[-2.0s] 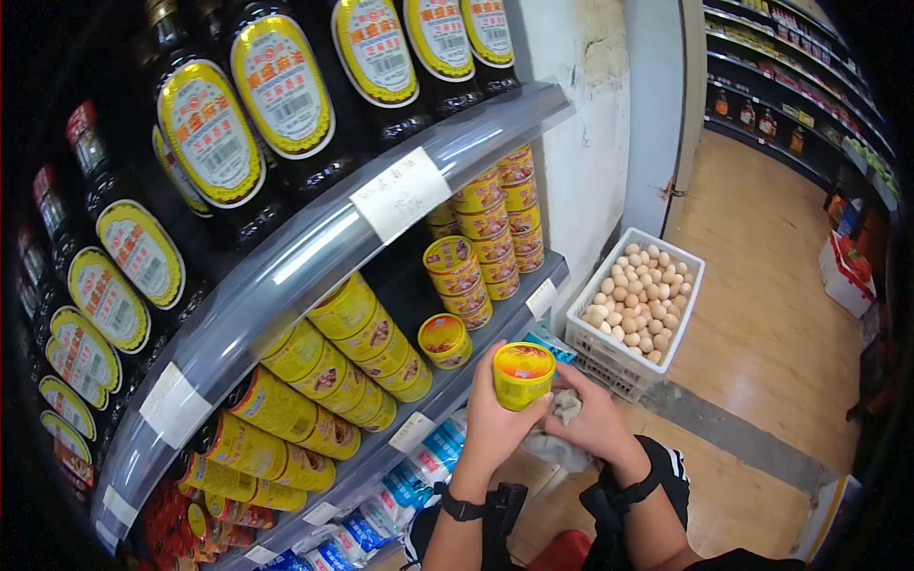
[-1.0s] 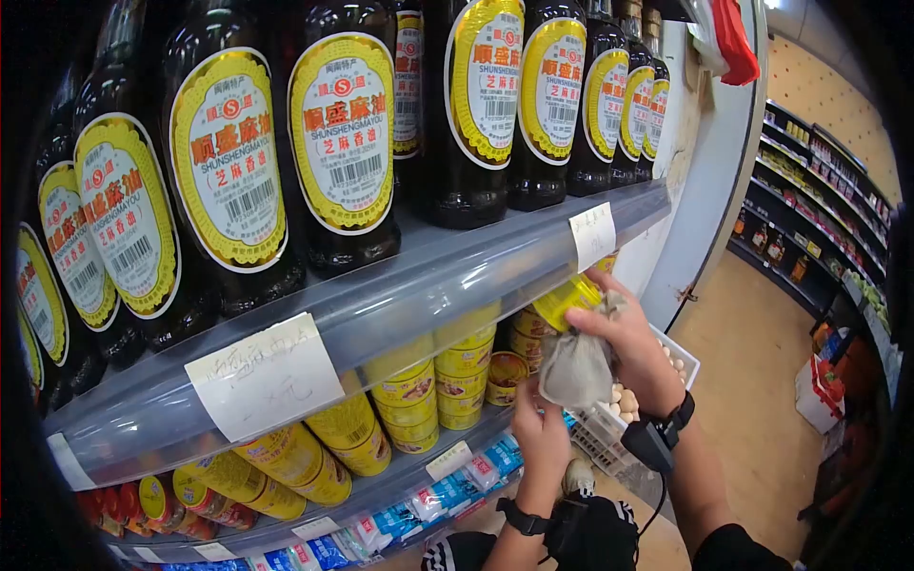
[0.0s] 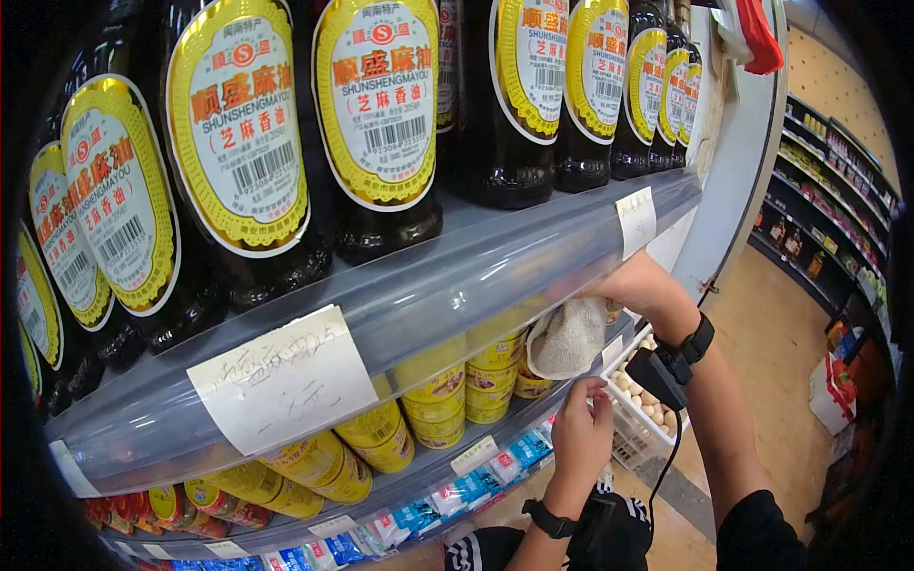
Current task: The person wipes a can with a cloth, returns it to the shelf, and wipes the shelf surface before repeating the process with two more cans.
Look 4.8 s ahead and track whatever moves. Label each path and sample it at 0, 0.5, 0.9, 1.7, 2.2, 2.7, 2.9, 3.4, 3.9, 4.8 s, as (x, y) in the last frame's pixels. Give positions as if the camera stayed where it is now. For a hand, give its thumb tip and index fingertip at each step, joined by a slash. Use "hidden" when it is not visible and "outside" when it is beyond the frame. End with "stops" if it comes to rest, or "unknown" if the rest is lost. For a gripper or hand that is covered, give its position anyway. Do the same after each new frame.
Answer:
gray cleaning cloth: (567, 338) (560, 337) (556, 337) (644, 362) (668, 349) (662, 373) (674, 366) (668, 363) (678, 365) (695, 363)
yellow can with orange top: (533, 380) (533, 380) (533, 380) (539, 368) (545, 365) (634, 385) (655, 391) (646, 387) (666, 392) (675, 393)
left hand: (604, 397)/(601, 382) (608, 397)/(603, 384) (613, 396)/(605, 383) (580, 389)/(551, 375) (575, 378)/(552, 370) (661, 396)/(619, 354) (668, 403)/(643, 373) (670, 397)/(631, 366) (682, 411)/(649, 366) (677, 416)/(652, 381)
right hand: (552, 297)/(546, 247) (542, 293)/(539, 253) (542, 290)/(531, 256) (675, 348)/(650, 325) (705, 330)/(673, 311) (680, 366)/(656, 353) (687, 368)/(672, 360) (683, 368)/(666, 369) (694, 375)/(683, 370) (711, 367)/(698, 367)

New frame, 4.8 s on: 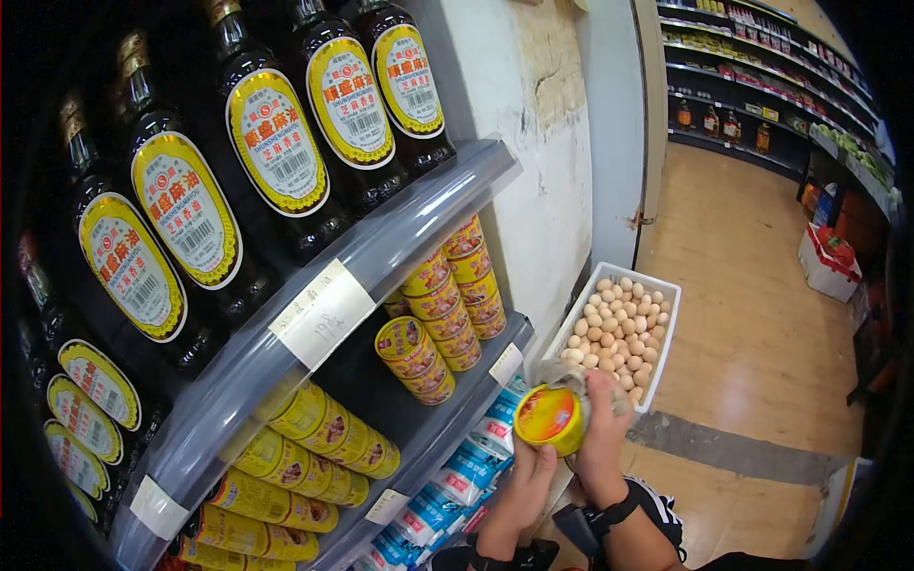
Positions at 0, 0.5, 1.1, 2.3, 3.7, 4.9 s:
gray cleaning cloth: (568, 378) (550, 394) (536, 406) (559, 417) (561, 414) (540, 421)
yellow can with orange top: (550, 420) (525, 427) (496, 424) (417, 418) (409, 411) (409, 411)
yellow can with printed lid: (404, 345) (404, 345) (404, 345) (404, 345) (404, 345) (567, 407)
left hand: (563, 442)/(528, 405) (563, 447)/(523, 409) (532, 437)/(468, 412) (434, 425)/(395, 411) (428, 353)/(371, 345) (566, 434)/(533, 380)
right hand: (592, 378)/(577, 379) (570, 387)/(554, 389) (549, 392)/(536, 393) (590, 388)/(556, 379) (590, 389)/(555, 378) (599, 391)/(562, 377)

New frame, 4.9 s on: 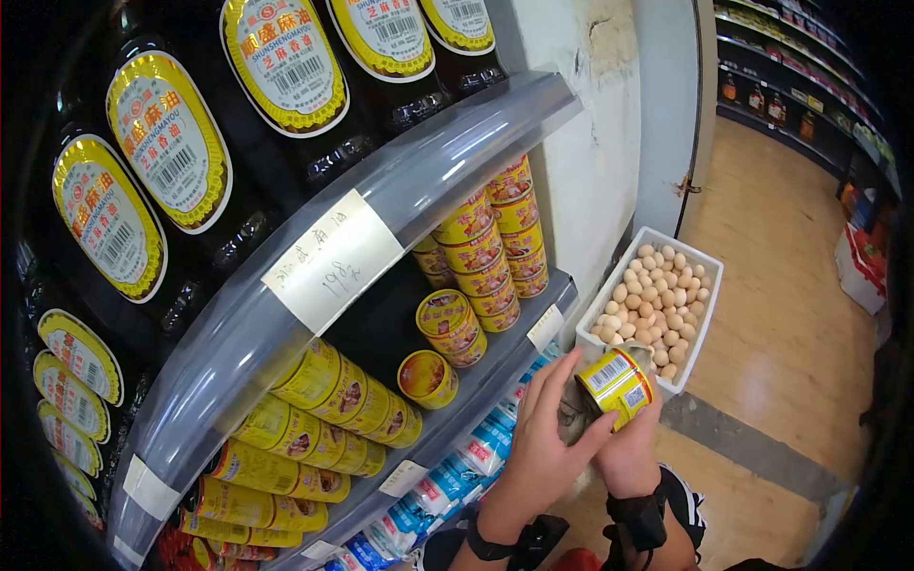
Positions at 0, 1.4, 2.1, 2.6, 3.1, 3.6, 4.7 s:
gray cleaning cloth: (583, 400) (598, 407) (613, 404) (605, 404) (613, 382) (627, 369) (617, 379)
yellow can with printed lid: (615, 387) (633, 387) (644, 390) (640, 393) (633, 394) (609, 413) (598, 428)
left hand: (614, 421)/(584, 354) (636, 424)/(604, 364) (646, 429)/(611, 361) (639, 438)/(603, 364) (632, 432)/(595, 376) (625, 440)/(597, 378) (606, 455)/(583, 395)
right hand: (651, 372)/(611, 352) (661, 375)/(623, 356) (666, 369)/(634, 354) (668, 365)/(636, 350) (664, 363)/(632, 349) (642, 362)/(624, 362) (639, 368)/(625, 369)

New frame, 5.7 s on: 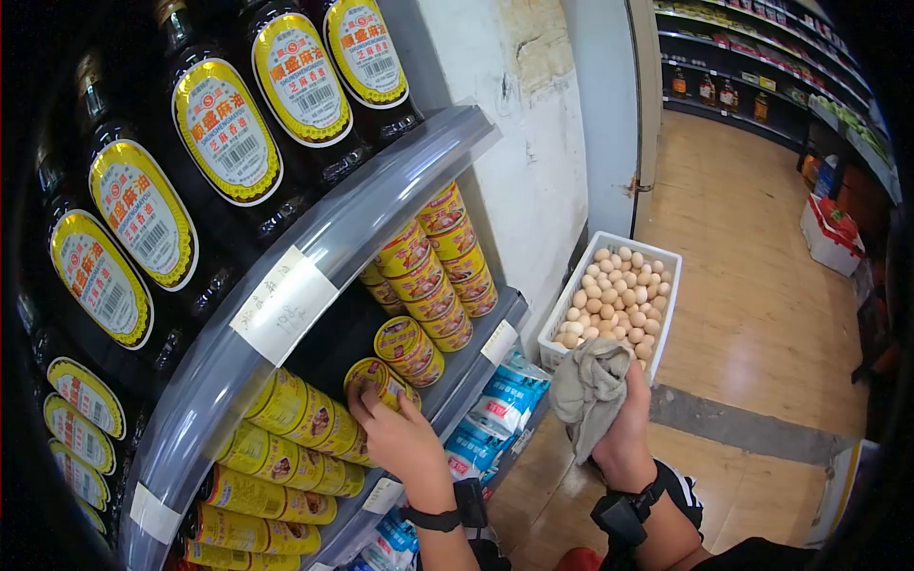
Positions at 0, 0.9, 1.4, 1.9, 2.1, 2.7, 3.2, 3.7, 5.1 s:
gray cleaning cloth: (588, 390) (577, 396) (567, 404) (575, 398) (592, 389) (601, 391) (602, 382) (590, 380) (597, 375)
yellow can with printed lid: (404, 345) (404, 345) (401, 341) (505, 411) (563, 421) (574, 417) (577, 406) stops
left hand: (399, 399)/(368, 388) (406, 351)/(343, 326) (420, 348)/(358, 322) (523, 419)/(456, 354) (580, 437)/(546, 367) (584, 453)/(574, 392) (583, 444)/(559, 377) (577, 435)/(545, 386) (583, 440)/(554, 382)
right hand: (625, 353)/(595, 340) (611, 354)/(584, 345) (576, 378)/(589, 374) (594, 368)/(578, 351) (612, 372)/(587, 375) (614, 384)/(566, 381) (611, 379)/(574, 369) (608, 376)/(565, 365) (616, 369)/(564, 365)

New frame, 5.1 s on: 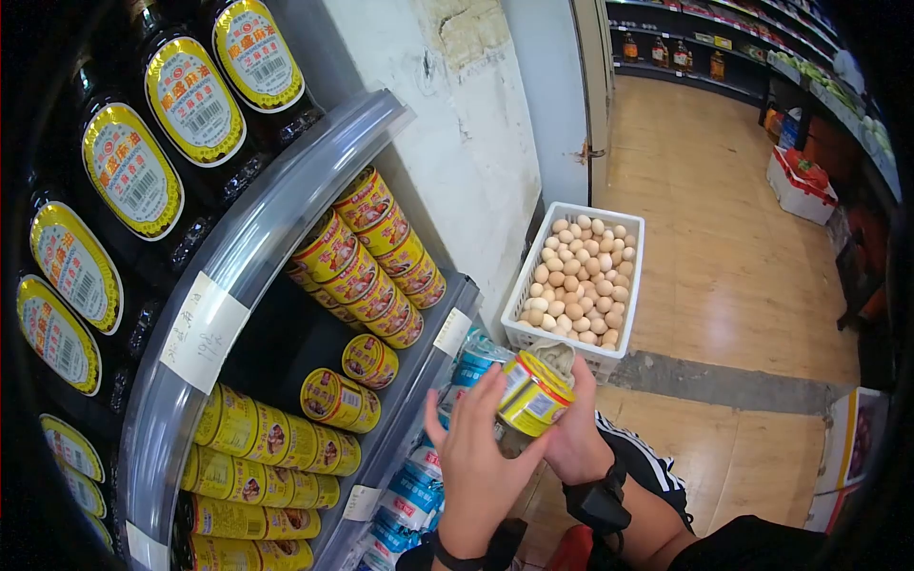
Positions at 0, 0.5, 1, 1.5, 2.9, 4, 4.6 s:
gray cleaning cloth: (554, 358) (522, 402) (503, 424) (498, 398) (543, 391) (490, 408) (487, 407)
yellow can with printed lid: (531, 395) (454, 400) (444, 430) (488, 448) (306, 387) stops
yellow can with printed lid: (370, 361) (370, 361) (370, 361) (370, 361) (372, 361) (387, 366) (395, 373)
left hand: (544, 433)/(500, 375) (480, 434)/(433, 388) (472, 470)/(436, 413) (511, 468)/(449, 409) (394, 372)/(362, 356) (385, 376)/(378, 374) (426, 372)/(383, 377)
right hand: (575, 350)/(517, 351) (528, 378)/(521, 393) (501, 409)/(504, 420) (521, 374)/(514, 387) (574, 347)/(566, 364) (510, 366)/(482, 371) (515, 363)/(492, 370)

